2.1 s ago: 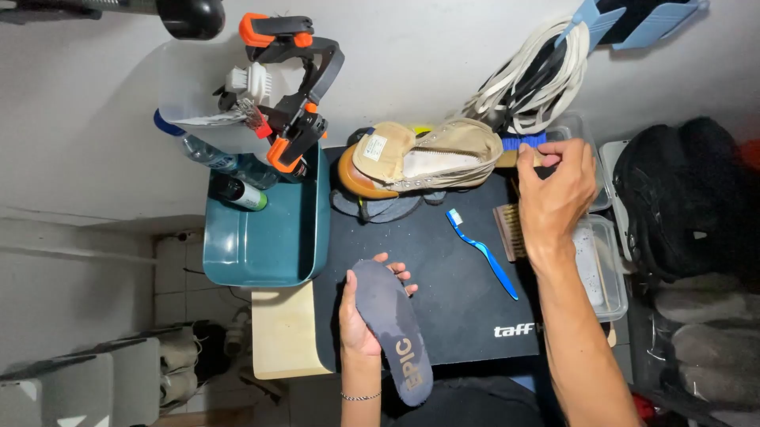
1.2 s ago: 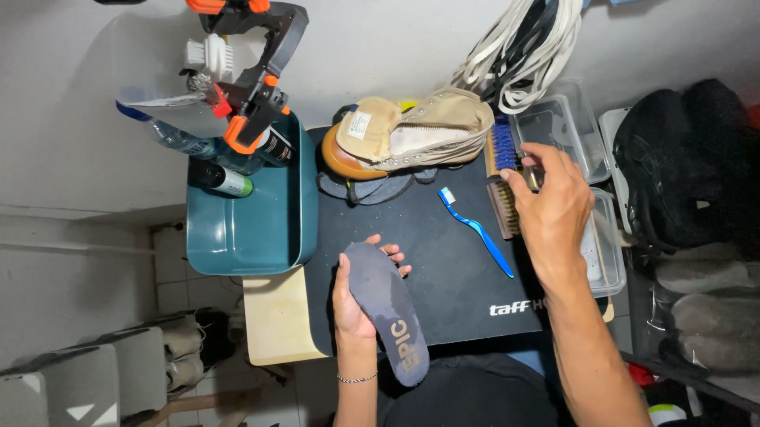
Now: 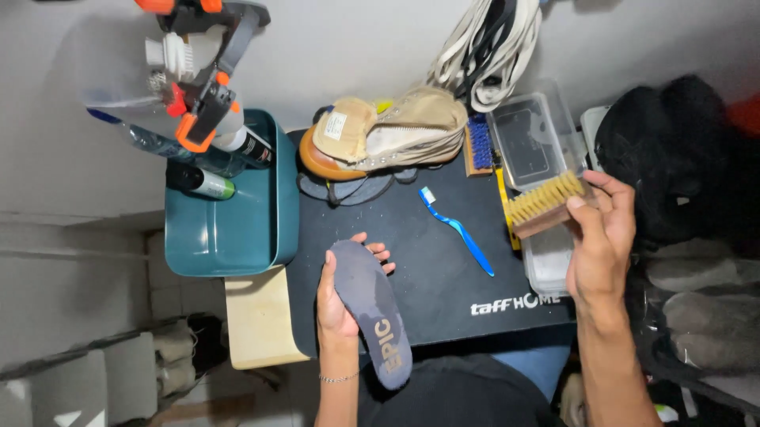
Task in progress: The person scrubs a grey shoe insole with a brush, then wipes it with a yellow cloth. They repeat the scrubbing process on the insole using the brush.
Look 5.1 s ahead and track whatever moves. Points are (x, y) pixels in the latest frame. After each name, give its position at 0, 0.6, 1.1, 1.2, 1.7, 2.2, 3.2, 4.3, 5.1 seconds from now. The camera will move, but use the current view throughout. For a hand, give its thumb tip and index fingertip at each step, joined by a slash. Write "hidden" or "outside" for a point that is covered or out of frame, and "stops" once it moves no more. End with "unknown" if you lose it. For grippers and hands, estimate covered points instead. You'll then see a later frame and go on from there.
grey EPIC shoe insole: (373, 312) (371, 314) (371, 314) (371, 314) (371, 314) (368, 310) (398, 299) (398, 313) (401, 320)
wooden brush with yellow bristles: (549, 204) (530, 139) (544, 124) (530, 134) (536, 150) (548, 148) (385, 231) (387, 254) (405, 290)
left hand: (330, 253)/(364, 238) (330, 254)/(365, 239) (330, 253)/(366, 237) (329, 253)/(365, 236) (326, 252)/(362, 237) (317, 247)/(361, 230) (362, 221)/(401, 209) (375, 227)/(389, 207) (389, 241)/(410, 222)
right hand: (577, 203)/(590, 177) (520, 141)/(532, 107) (532, 127)/(560, 92) (521, 138)/(539, 102) (531, 152)/(557, 113) (541, 145)/(573, 108) (384, 230)/(389, 200) (382, 246)/(389, 217) (397, 273)/(405, 250)

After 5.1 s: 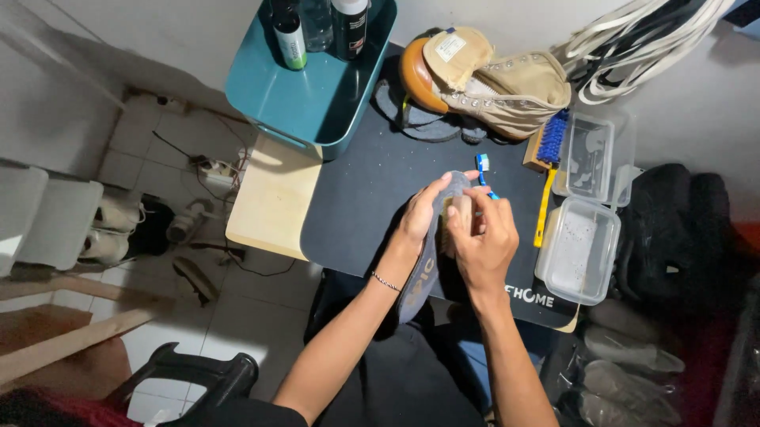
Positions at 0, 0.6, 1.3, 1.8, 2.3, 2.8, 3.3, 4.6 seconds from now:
grey EPIC shoe insole: (427, 255) (429, 242) (432, 245) (430, 241) (431, 239) (440, 240) (438, 240) (433, 254)
wooden brush with yellow bristles: (457, 223) (461, 204) (469, 166) (453, 175) (445, 212) (455, 232) (455, 231) (459, 199)
left hand: (460, 173)/(478, 169) (468, 160)/(475, 160) (457, 159)/(465, 162) (450, 155)/(466, 159) (435, 161)/(470, 158) (456, 165)/(480, 160) (456, 165)/(480, 159) (448, 174)/(469, 188)
right hand: (452, 206)/(471, 188) (456, 184)/(473, 172) (468, 150)/(482, 134) (449, 158)/(459, 142) (440, 194)/(444, 179) (445, 216)/(453, 202) (447, 212)/(456, 200) (461, 177)/(467, 166)

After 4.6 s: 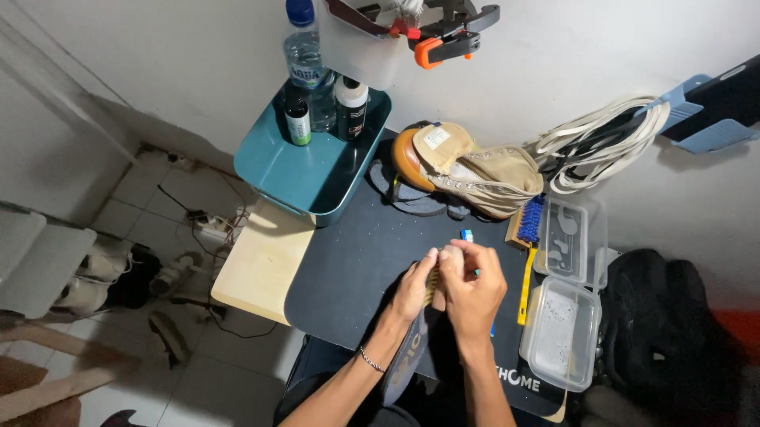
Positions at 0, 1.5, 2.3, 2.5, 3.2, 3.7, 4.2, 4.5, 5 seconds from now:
wooden brush with yellow bristles: (444, 276) (421, 319) (443, 266) (434, 293) (424, 319) (429, 327) (432, 320) (446, 269) (449, 271)
left hand: (435, 251)/(455, 265) (427, 239)/(458, 239) (432, 247)/(444, 249) (422, 242)/(454, 239) (422, 249)/(451, 239) (420, 259)/(444, 235) (419, 253)/(443, 232) (438, 253)/(450, 259) (435, 256)/(445, 241)
right hand: (447, 255)/(452, 245) (417, 295)/(425, 284) (443, 244)/(450, 237) (434, 272)/(442, 262) (421, 291)/(422, 285) (427, 303)/(428, 297) (426, 292)/(433, 285) (452, 245)/(458, 239) (456, 245)/(461, 240)

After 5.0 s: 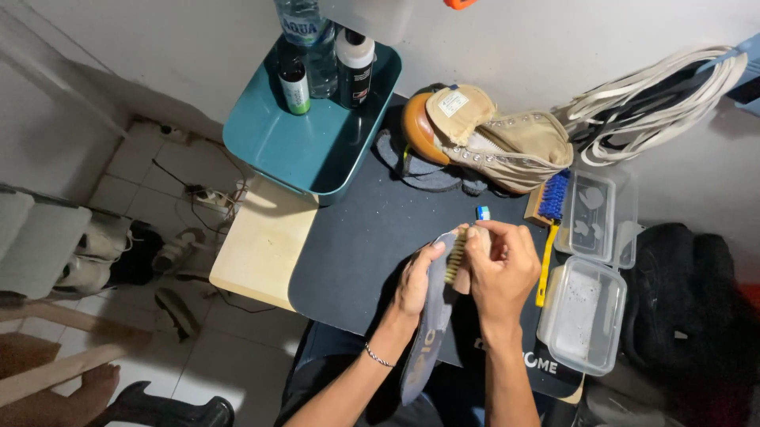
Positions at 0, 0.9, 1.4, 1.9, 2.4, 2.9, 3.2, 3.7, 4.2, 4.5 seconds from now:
grey EPIC shoe insole: (432, 316) (431, 313) (431, 318) (436, 321) (441, 321) (442, 320) (443, 324) stops
wooden brush with yellow bristles: (465, 257) (460, 287) (454, 305) (452, 300) (457, 305) (465, 308) (489, 258) (487, 261) (476, 282) (484, 299)
left hand: (450, 242)/(460, 223) (449, 240)/(475, 227) (442, 242)/(469, 224) (448, 241)/(475, 223) (457, 232)/(484, 223) (454, 231)/(484, 226) (454, 244)/(476, 238) (464, 249)/(481, 240) (459, 245)/(484, 241) (456, 244)/(480, 227)
right hand: (474, 229)/(480, 223) (460, 257)/(470, 251) (452, 277)/(455, 273) (442, 271)/(449, 263) (447, 275)/(451, 268) (460, 280)/(460, 269) (493, 232)/(499, 225) (488, 237)/(495, 226) (473, 253)/(478, 246) (483, 272)/(488, 265)

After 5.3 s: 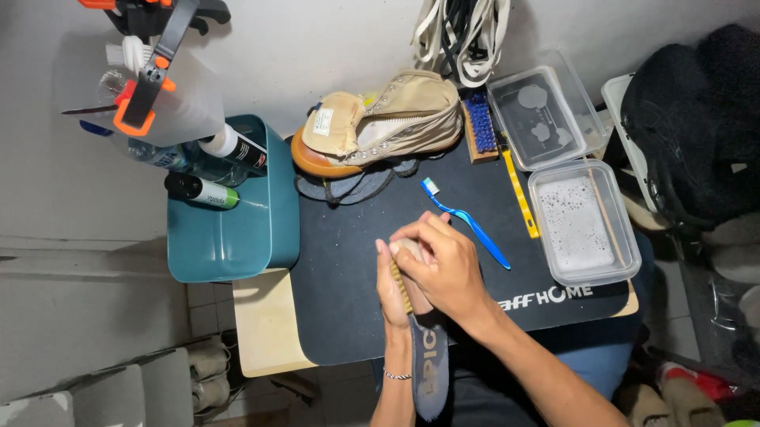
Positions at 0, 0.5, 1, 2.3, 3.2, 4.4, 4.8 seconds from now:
wooden brush with yellow bristles: (410, 278) (424, 291) (440, 293) (428, 247) (412, 301) (407, 287) (421, 317)
left hand: (385, 233)/(425, 207) (393, 243)/(413, 211) (391, 249)/(401, 212) (393, 239)/(408, 218) (380, 246)/(409, 213) (375, 237)/(420, 219) (391, 252)/(403, 216)
right hand: (401, 249)/(402, 237) (403, 269)/(404, 257) (421, 273)/(423, 262) (413, 219)/(418, 212) (398, 276)/(395, 269) (395, 260)/(394, 254) (402, 285)/(405, 275)

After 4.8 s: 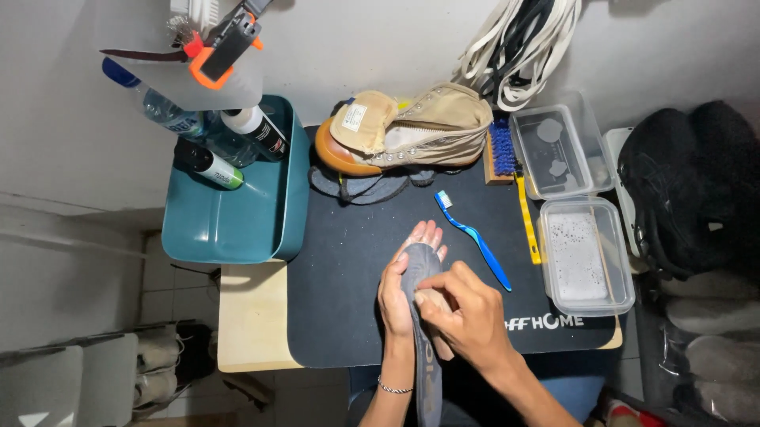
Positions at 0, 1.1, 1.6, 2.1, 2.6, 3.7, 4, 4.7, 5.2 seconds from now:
grey EPIC shoe insole: (425, 334) (425, 325) (421, 325) (422, 330) (418, 337) (419, 326) (421, 326) (413, 333) (412, 328)
wooden brush with yellow bristles: (435, 323) (451, 312) (652, 252) (586, 247) (660, 247) (604, 278) (431, 276) (413, 293) (416, 305)
left hand: (409, 255)/(422, 221) (396, 251)/(416, 220) (392, 251)/(419, 218) (394, 254)/(418, 224) (389, 263)/(421, 229) (394, 252)/(426, 226) (404, 253)/(425, 224) (397, 250)/(428, 224) (387, 242)/(429, 220)
right hand: (419, 288)/(422, 279) (447, 288)/(440, 282) (691, 215)/(672, 209) (577, 249)/(595, 213) (660, 234)/(708, 199) (611, 273)/(657, 229) (423, 271)/(439, 239) (406, 280)/(411, 258) (405, 291)/(410, 269)

